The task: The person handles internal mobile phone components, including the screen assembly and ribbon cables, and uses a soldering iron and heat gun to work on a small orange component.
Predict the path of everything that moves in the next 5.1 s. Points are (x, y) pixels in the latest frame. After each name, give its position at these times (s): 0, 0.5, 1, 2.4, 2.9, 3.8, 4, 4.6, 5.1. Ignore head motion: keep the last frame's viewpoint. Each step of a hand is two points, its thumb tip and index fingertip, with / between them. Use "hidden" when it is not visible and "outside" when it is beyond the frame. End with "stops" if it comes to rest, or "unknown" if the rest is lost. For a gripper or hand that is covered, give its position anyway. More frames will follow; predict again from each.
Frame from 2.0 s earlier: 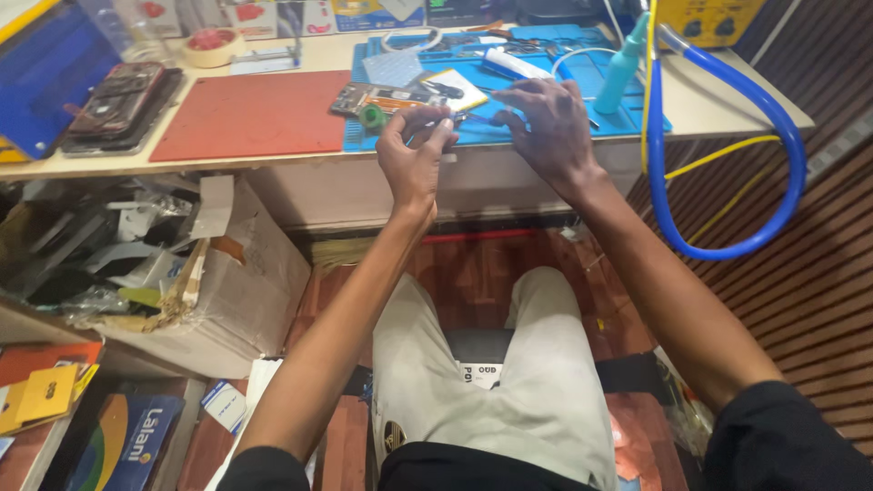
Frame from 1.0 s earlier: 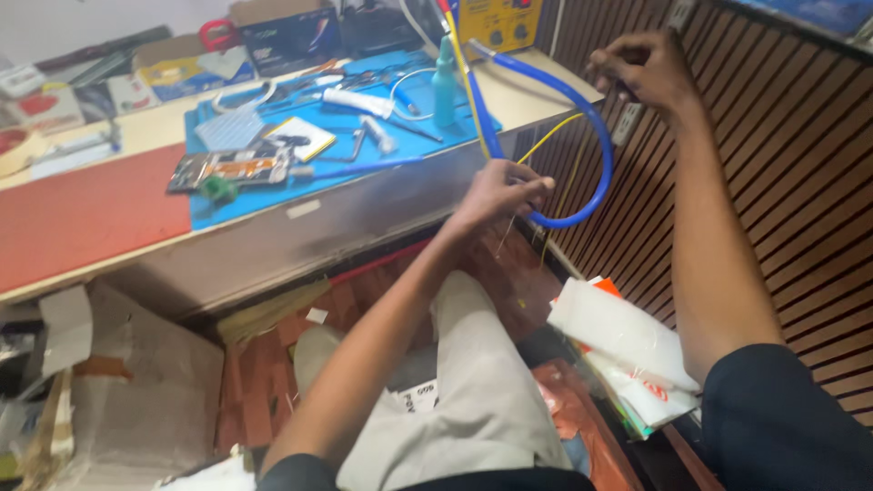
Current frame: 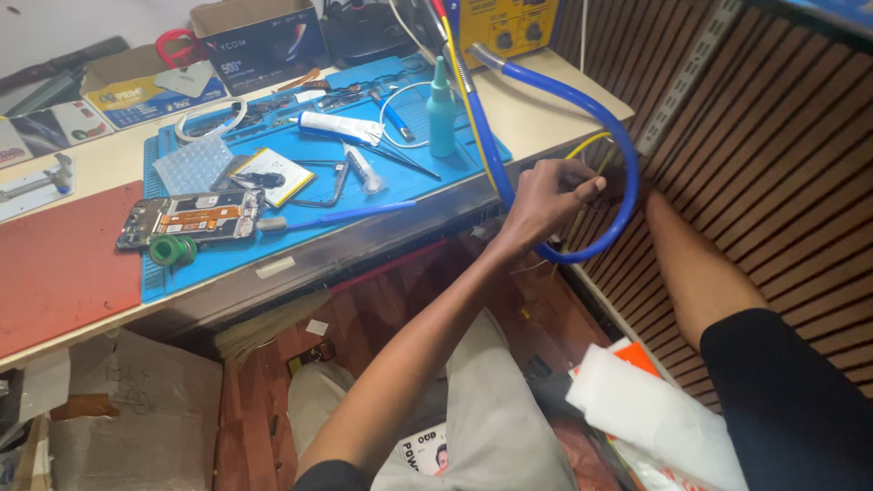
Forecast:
white charging cable: (585, 34) (582, 158) (547, 216) (385, 276) (343, 328) (341, 391) (415, 441) (492, 375) (478, 395)
small charging port circuit board: hidden hidden hidden (353, 298) (358, 291) (369, 277) (354, 278) (367, 282) (373, 281)
left hand: (600, 182)/(592, 176) (552, 175)/(526, 174) (536, 166)/(530, 185) (327, 264)/(373, 276) (309, 266)/(366, 258) (363, 274)/(361, 258) (353, 277)/(348, 254) (357, 274)/(352, 258) (366, 278)/(361, 258)
right hand: (598, 192)/(605, 193) (572, 117)/(574, 111) (546, 117)/(529, 163) (417, 409)/(408, 404) (403, 421)/(393, 417) (386, 334)/(386, 339) (374, 405)/(367, 401) (418, 227)/(390, 226) (394, 262)/(399, 255)

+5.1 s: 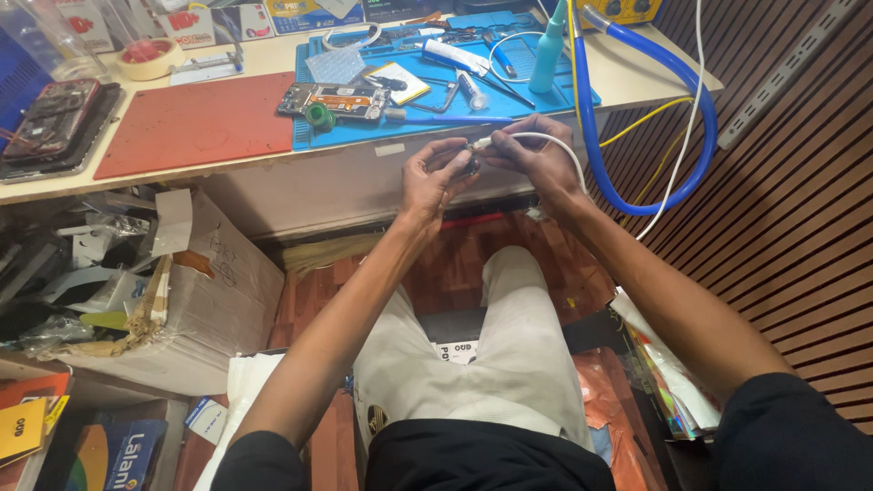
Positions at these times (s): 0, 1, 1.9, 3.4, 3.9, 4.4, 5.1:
left hand: (466, 156)/(464, 143) (468, 157)/(466, 145) (468, 157)/(466, 146) (474, 155)/(472, 141) (474, 154)/(473, 140) (474, 152)/(473, 140) (482, 148)/(481, 134)

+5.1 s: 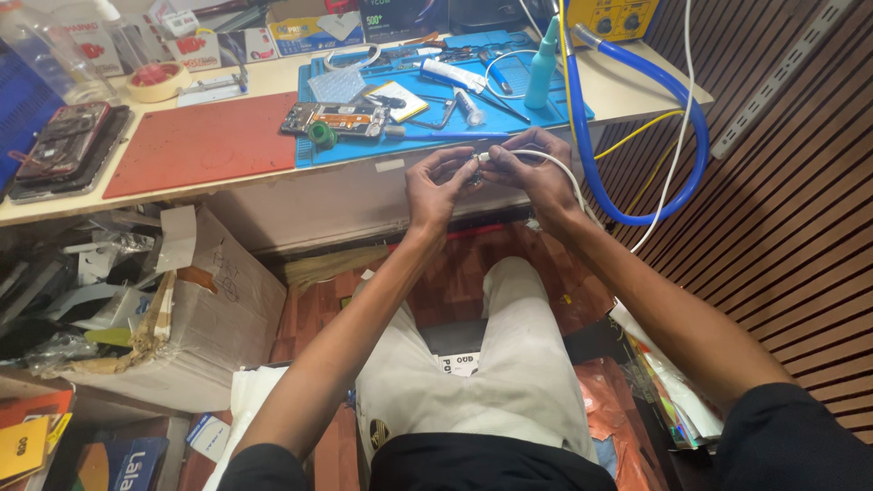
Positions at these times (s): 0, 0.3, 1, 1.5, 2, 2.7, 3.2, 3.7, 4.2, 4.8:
white charging cable: (573, 179) (586, 171) (638, 139) (639, 141) (619, 147) (513, 183) (679, 193) stops
small charging port circuit board: (477, 173) (488, 157) (549, 102) (549, 108) (520, 124) (409, 155) (414, 155) (443, 163) (442, 162) (406, 149)
left hand: (476, 163)/(474, 149) (489, 144)/(487, 134) (547, 96)/(536, 88) (550, 100)/(541, 91) (516, 120)/(511, 111) (414, 154)/(408, 139) (421, 156)/(414, 144) (437, 148)/(440, 142) (385, 107)/(392, 98) (382, 93)/(387, 85)
right hand: (495, 151)/(502, 149) (511, 134)/(516, 134) (561, 84)/(566, 86) (567, 83)/(574, 86) (526, 101)/(536, 103) (466, 233)/(471, 239) (475, 202)/(488, 206) (453, 161)/(448, 162) (452, 158)/(444, 155) (415, 149)/(417, 152)

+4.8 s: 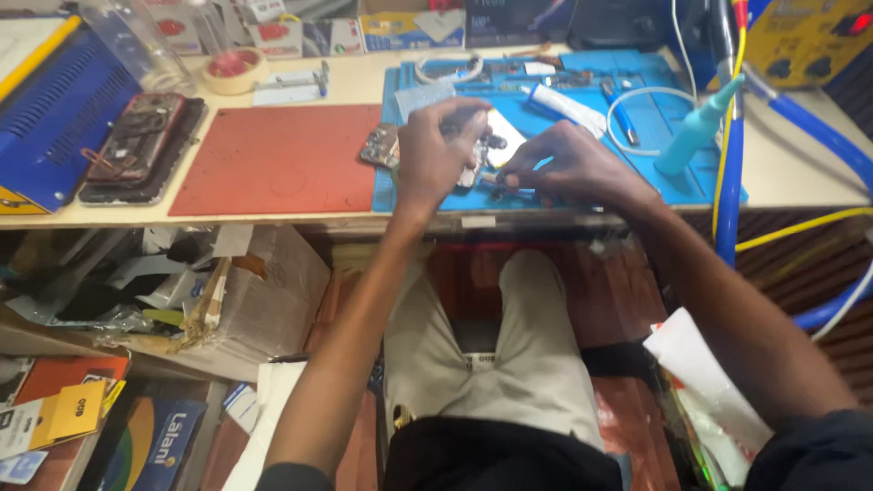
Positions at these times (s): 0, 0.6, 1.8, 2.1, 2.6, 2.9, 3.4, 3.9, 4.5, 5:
small charging port circuit board: (498, 183) (492, 145) (510, 133) (506, 129) (509, 121) (506, 130) (519, 131) (517, 135) hidden hidden
opened phone with orange ribbon cable: (396, 147) (423, 131) (426, 139) (425, 141) (426, 134) (428, 138) (426, 139) (440, 146) (433, 143) (428, 143)
green wire spool: (406, 158) (406, 158) (406, 158) (406, 158) (406, 158) (406, 158) (406, 158) (406, 158) (406, 158) (373, 130)
left hand: (485, 115)/(490, 104) (468, 114)/(475, 107) (408, 118)/(419, 101) (405, 128)/(411, 112) (403, 113)/(394, 104) (400, 125)/(382, 101) (399, 98)/(393, 98) (434, 174)/(439, 113) (430, 176)/(430, 98) (381, 140)/(389, 122)
right hand: (511, 187)/(509, 186) (497, 141)/(496, 135) (513, 134)/(508, 123) (512, 122)/(508, 106) (515, 113)/(514, 100) (509, 125)/(506, 117) (523, 126)/(517, 113) (524, 129)/(514, 116) (515, 119)/(521, 100) (451, 186)/(456, 124)

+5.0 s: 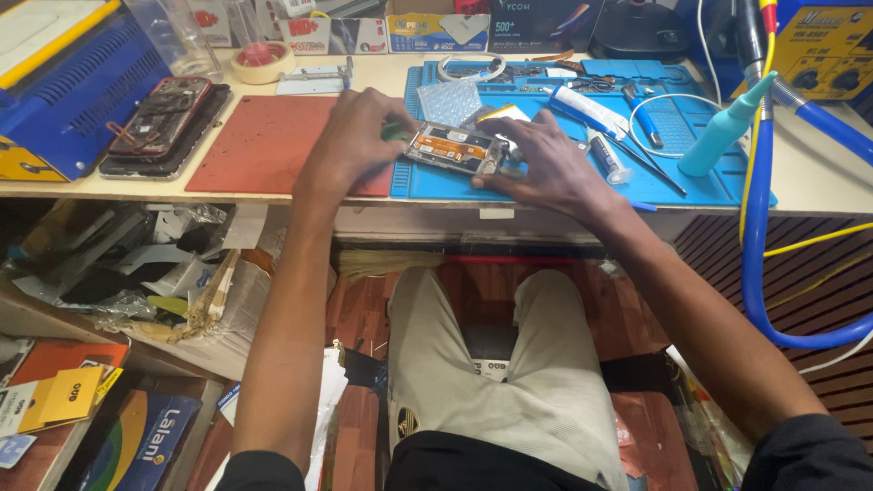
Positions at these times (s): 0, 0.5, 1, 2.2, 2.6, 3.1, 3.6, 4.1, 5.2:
opened phone with orange ribbon cable: (452, 147) (458, 129) (468, 111) (493, 149) (495, 154) (489, 157) stops
green wire spool: (397, 132) hidden hidden (353, 143) stops
left hand: (403, 143)/(412, 125) (410, 110)/(416, 74) (433, 79)/(416, 50) (470, 107)/(518, 122) (480, 111)/(514, 121) (473, 116)/(507, 120) (472, 113)/(512, 125) (464, 108)/(513, 131) (466, 108)/(509, 123)
right hand: (475, 193)/(483, 129) (479, 171)/(500, 99) (512, 156)/(523, 80) (515, 116)/(518, 92) (519, 109)/(523, 101) (517, 113)/(524, 107) (514, 116)/(523, 107) (514, 113)/(519, 106) (506, 124)/(514, 112)

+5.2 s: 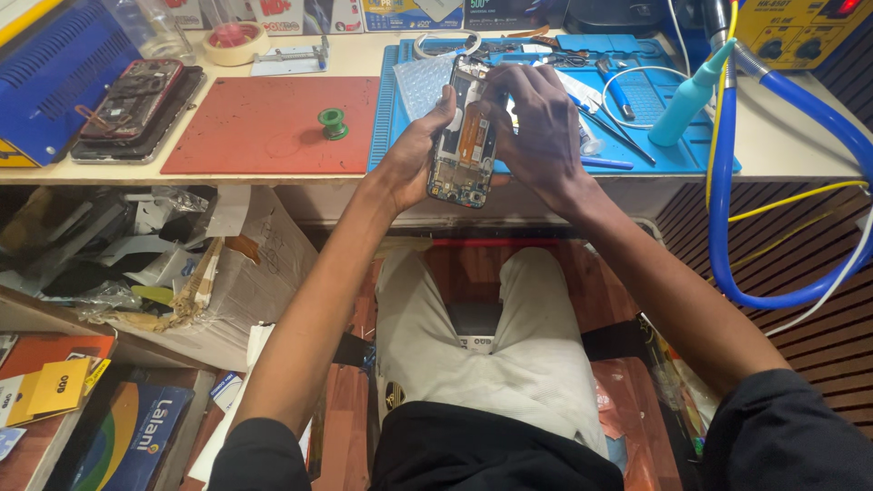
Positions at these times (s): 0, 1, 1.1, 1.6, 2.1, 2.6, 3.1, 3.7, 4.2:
opened phone with orange ribbon cable: (468, 134) (465, 133) (462, 132) (464, 129) (451, 120) (455, 116) (458, 101) stops
blue-handled brush: (600, 162) (600, 162) (600, 162) (600, 162) (563, 157) (519, 128) (559, 119) (614, 107) (614, 107)
left hand: (444, 87)/(488, 102) (442, 88)/(484, 100) (436, 84)/(485, 100) (437, 87)/(487, 97) (417, 74)/(479, 87) (427, 83)/(481, 84) (422, 75)/(477, 82) (434, 76)/(491, 95) (421, 74)/(476, 90)
right hand: (484, 102)/(492, 90) (480, 104)/(484, 93) (482, 106)/(480, 91) (484, 102)/(481, 73) (530, 157)/(525, 139) (560, 115)/(551, 105) (508, 83)/(507, 57) (484, 105)/(483, 97) (475, 108)/(474, 100)

